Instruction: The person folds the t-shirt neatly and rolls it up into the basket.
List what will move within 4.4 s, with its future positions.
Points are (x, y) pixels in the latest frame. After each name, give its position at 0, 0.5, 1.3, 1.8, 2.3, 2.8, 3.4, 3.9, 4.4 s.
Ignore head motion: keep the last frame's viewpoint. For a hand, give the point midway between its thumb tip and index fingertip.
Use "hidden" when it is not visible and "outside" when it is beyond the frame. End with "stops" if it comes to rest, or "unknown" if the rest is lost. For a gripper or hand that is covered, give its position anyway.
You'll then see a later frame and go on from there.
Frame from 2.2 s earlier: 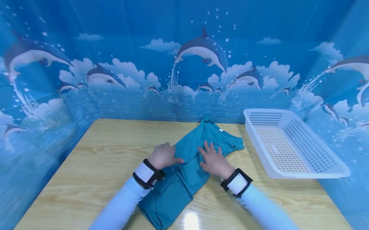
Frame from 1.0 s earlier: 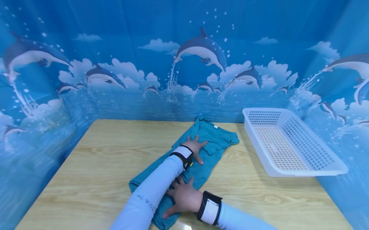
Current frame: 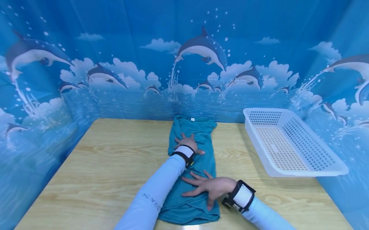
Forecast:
teal t-shirt: (195, 167) (195, 167) (194, 166) (192, 169) (192, 168) (192, 156) (191, 153) (191, 153) (191, 148)
left hand: (197, 143) (197, 142) (192, 165) (172, 203) (171, 206) (171, 173) (171, 173) (177, 167) (201, 191)

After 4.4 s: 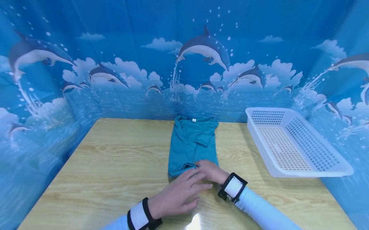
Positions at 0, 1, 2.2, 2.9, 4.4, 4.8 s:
left hand: (203, 191) (191, 170) (187, 164) (193, 169) (190, 164) (186, 163)
right hand: (194, 172) (199, 157) (197, 167) (199, 167) (203, 164) (199, 170)

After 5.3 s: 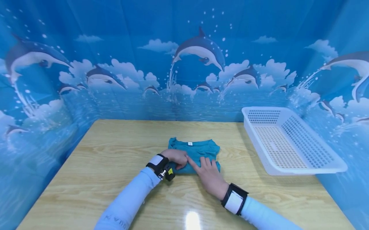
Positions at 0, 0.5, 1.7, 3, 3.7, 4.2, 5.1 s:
teal t-shirt: (194, 155) (192, 157) (192, 167) (191, 169) (187, 169) (188, 169) (190, 173)
left hand: (179, 167) (182, 164) (187, 172) unknown
right hand: (195, 165) (195, 167) (199, 174) (196, 171) (196, 170) (196, 165) (205, 171)

